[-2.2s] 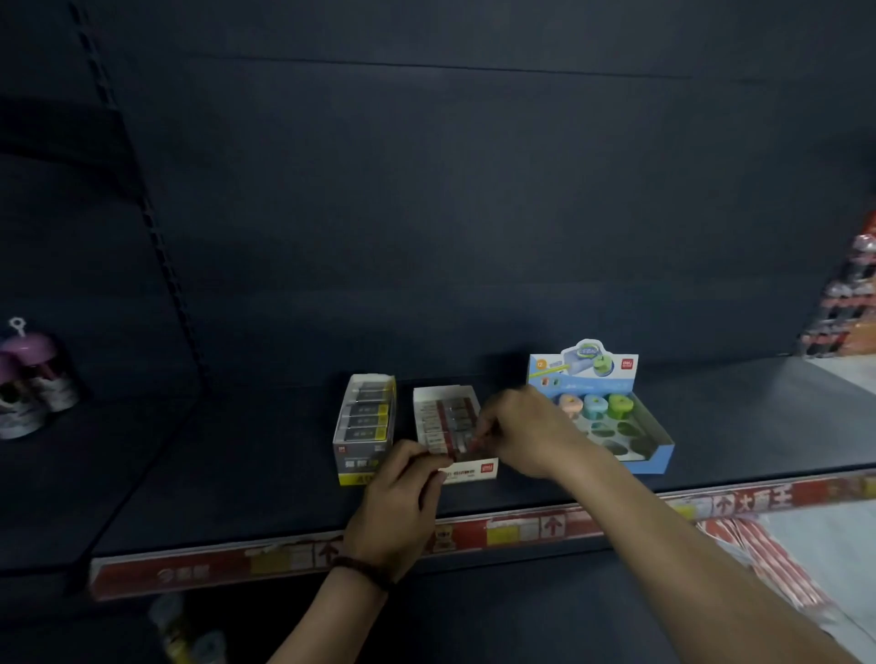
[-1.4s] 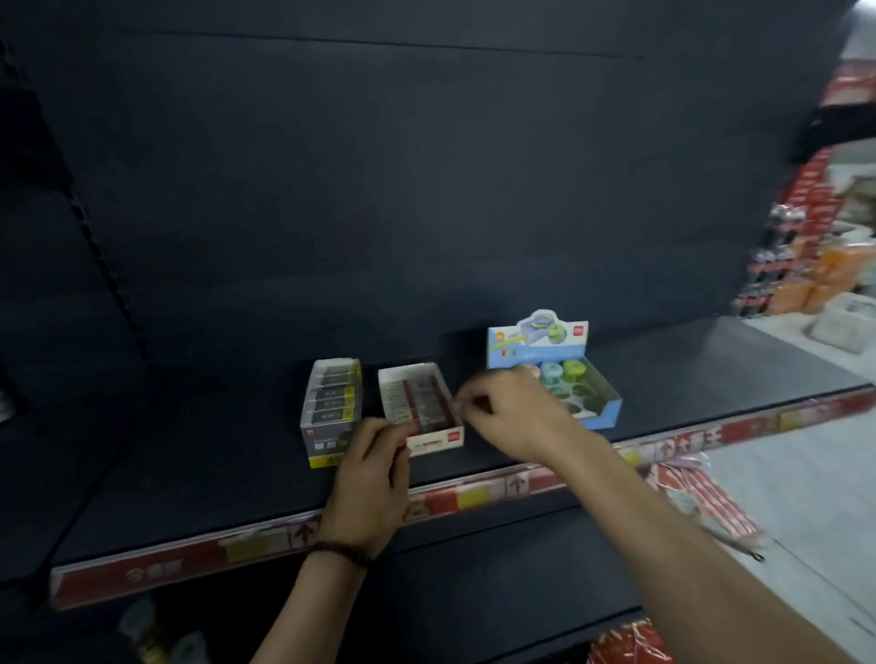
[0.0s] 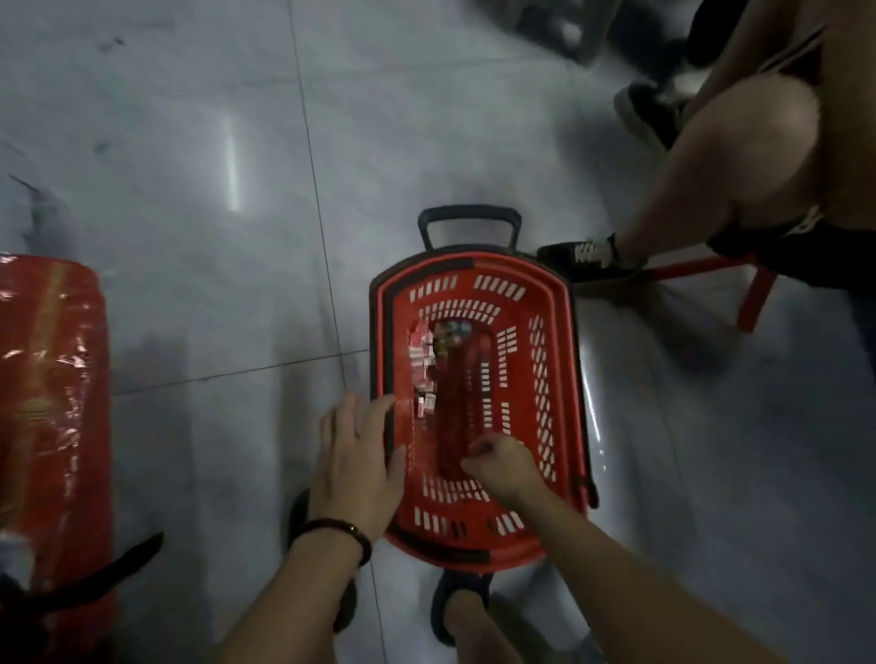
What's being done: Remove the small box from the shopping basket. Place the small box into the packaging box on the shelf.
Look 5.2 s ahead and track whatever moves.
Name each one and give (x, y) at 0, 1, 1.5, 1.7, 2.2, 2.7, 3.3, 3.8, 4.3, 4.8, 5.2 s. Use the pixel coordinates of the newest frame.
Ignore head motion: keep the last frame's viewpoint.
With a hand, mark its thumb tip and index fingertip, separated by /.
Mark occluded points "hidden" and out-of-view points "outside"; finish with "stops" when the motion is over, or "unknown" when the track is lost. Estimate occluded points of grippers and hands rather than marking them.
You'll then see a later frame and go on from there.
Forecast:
small red and white box: hidden (430, 431) (430, 431) (427, 424) (414, 398) hidden hidden hidden hidden hidden hidden
left hand: (403, 445)/(389, 395) (402, 433)/(375, 384) (401, 433)/(374, 385) unknown
right hand: (463, 466)/(467, 460) (432, 428)/(436, 420) (427, 450)/(447, 415) unknown

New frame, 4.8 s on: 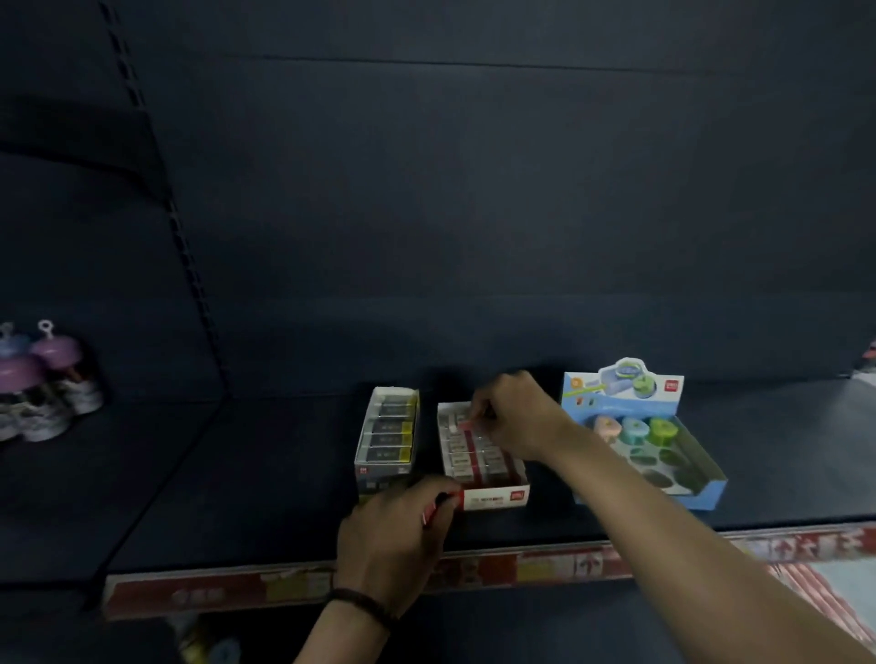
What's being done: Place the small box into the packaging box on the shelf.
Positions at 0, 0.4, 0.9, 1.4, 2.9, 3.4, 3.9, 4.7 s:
small red and white box: (435, 509) (431, 509) (425, 509) (458, 460) (482, 477) hidden hidden hidden
small red and white box: hidden hidden hidden hidden (411, 507) (466, 461) (483, 452) (481, 459)
left hand: (458, 491)/(457, 469) (458, 495)/(459, 486) (405, 462)/(429, 482) (437, 449)/(439, 447) (440, 498)/(435, 473) (450, 466)/(460, 445) (475, 458)/(482, 440) (474, 466)/(475, 434)
right hand: (483, 413)/(473, 419) (470, 414)/(457, 418) (470, 414)/(454, 413) (462, 481)/(464, 465) (504, 458)/(472, 472) (495, 473)/(491, 455) (497, 467)/(489, 446) (491, 479)/(484, 458)

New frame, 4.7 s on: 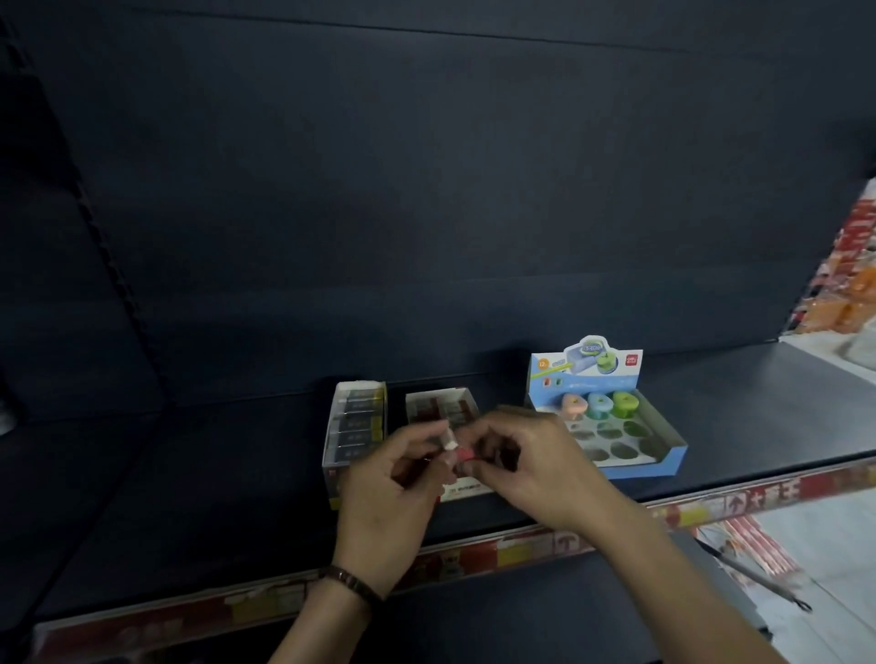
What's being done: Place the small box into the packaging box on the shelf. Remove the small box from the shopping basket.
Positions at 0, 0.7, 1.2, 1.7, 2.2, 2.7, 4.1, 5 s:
small red and white box: (456, 449) (478, 465) (470, 464) hidden hidden hidden hidden hidden
left hand: (450, 456)/(449, 424) (439, 491)/(448, 474) (438, 493)/(447, 476) outside outside outside outside outside
right hand: (467, 468)/(458, 447) (484, 462)/(476, 462) (487, 448)/(477, 466) outside unknown

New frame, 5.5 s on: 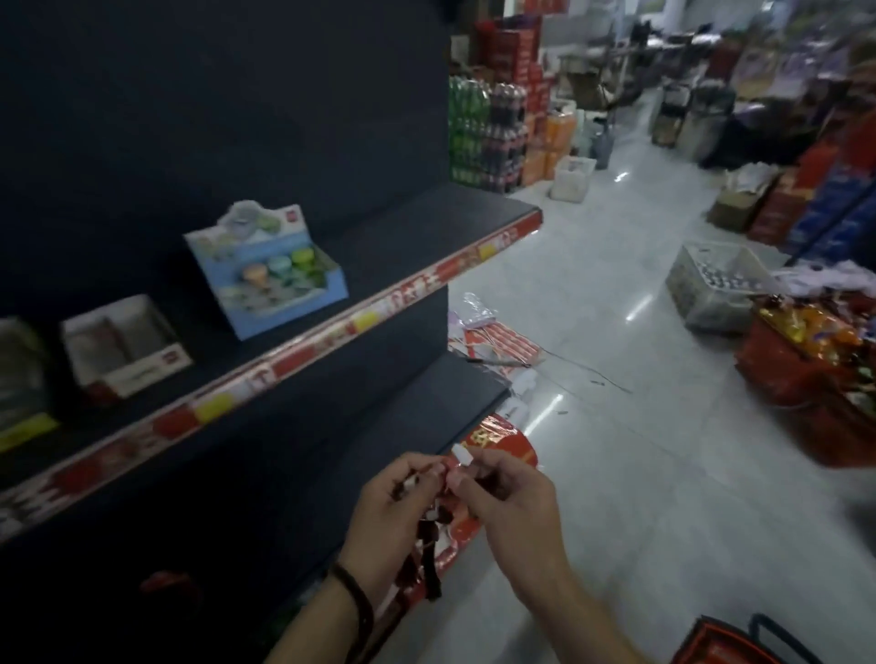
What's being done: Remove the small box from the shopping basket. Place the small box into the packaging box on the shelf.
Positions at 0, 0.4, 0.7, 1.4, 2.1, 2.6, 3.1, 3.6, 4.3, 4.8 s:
small red and white box: (460, 457) (194, 398) (127, 367) (109, 305) (120, 317) hidden hidden hidden hidden hidden
small red and white box: (415, 482) (162, 461) (93, 416) (63, 396) (60, 394) (20, 348) (50, 333) (57, 332) (81, 320) hidden
small red and white box: hidden hidden hidden hidden hidden outside (13, 350) (9, 355) (8, 358) outside
left hand: (441, 472)/(453, 472) (173, 396)/(205, 418) (95, 355)/(137, 355) (101, 358)/(103, 353) (93, 358)/(96, 358) (32, 351)/(26, 324) (33, 341)/(43, 331) (36, 333)/(49, 332) (27, 342)/outside (11, 347)/(7, 318)
right hand: (452, 477)/(457, 454) (194, 423)/(199, 402) (155, 383)/(129, 364) (100, 293)/(106, 299) (121, 303)/(121, 315) (45, 315)/(23, 309) (58, 343)/(12, 311) (64, 309)/(80, 298) (88, 321)/(87, 319) (98, 324)/(89, 335)

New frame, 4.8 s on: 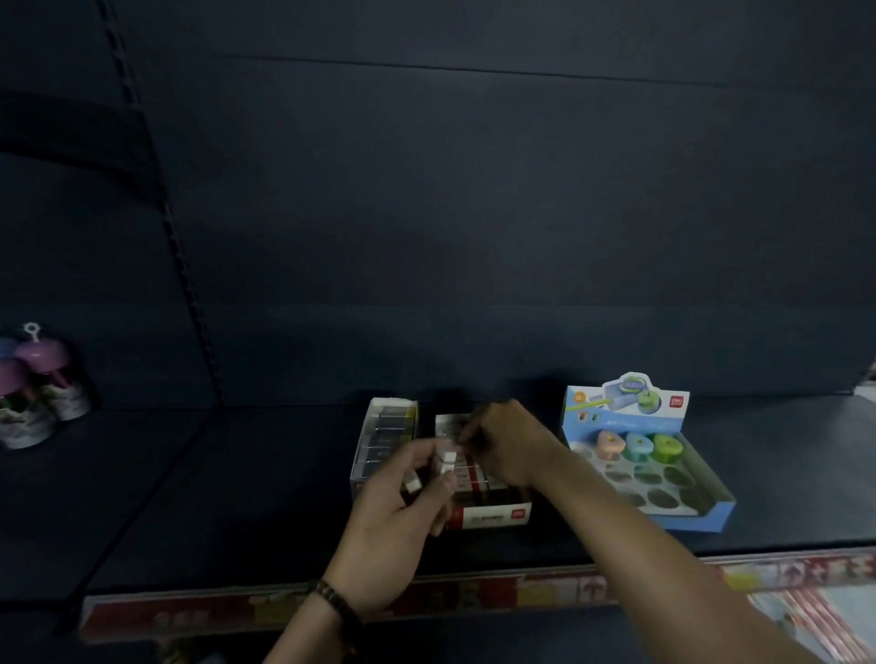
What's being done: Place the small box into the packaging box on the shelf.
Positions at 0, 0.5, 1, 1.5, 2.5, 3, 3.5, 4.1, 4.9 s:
small red and white box: (446, 459) (444, 443) (473, 433) (485, 436) (504, 431) (490, 436) hidden hidden hidden
small red and white box: (412, 482) (403, 463) (426, 459) (428, 457) (426, 464) (433, 452) (443, 450) (458, 441) (462, 450)
left hand: (449, 475)/(459, 450) (437, 446)/(448, 425) (451, 441)/(466, 441) (462, 445)/(476, 427) (458, 442)/(462, 438) (450, 464)/(455, 440) (437, 446)/(442, 421) (443, 449)/(447, 428) (461, 505)/(469, 500)
right hand: (472, 440)/(458, 444) (474, 445)/(470, 431) (478, 447)/(476, 389) (486, 448)/(502, 428) (520, 448)/(499, 426) (497, 433)/(495, 434) (500, 438)/(494, 440) (477, 440)/(469, 431) (484, 451)/(466, 447)

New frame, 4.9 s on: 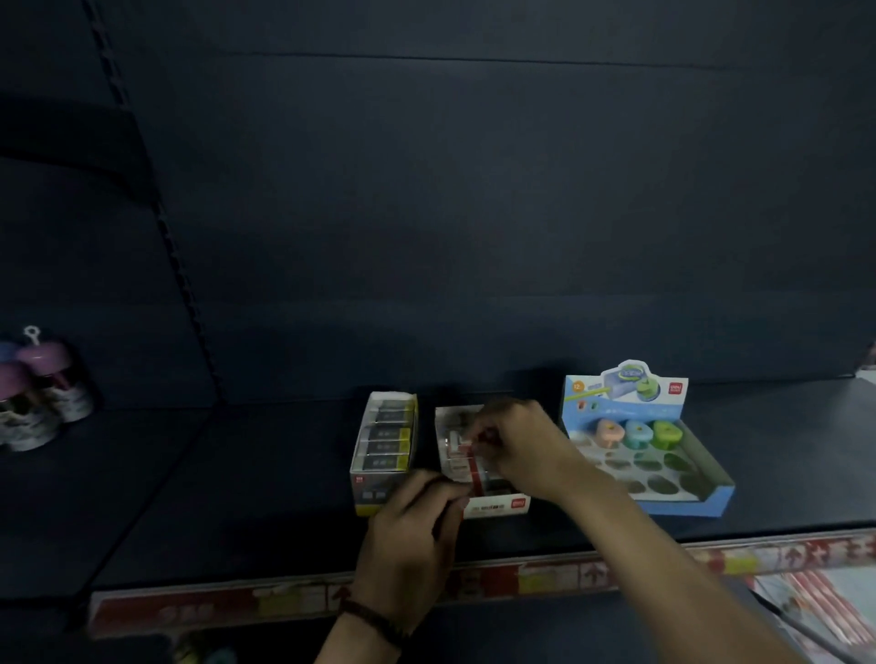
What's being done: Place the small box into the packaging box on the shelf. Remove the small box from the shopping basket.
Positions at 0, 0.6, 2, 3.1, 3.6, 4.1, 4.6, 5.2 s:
small red and white box: hidden hidden hidden outside hidden outside outside (557, 538)
left hand: (461, 495)/(468, 490) (456, 497)/(464, 489) outside outside unknown

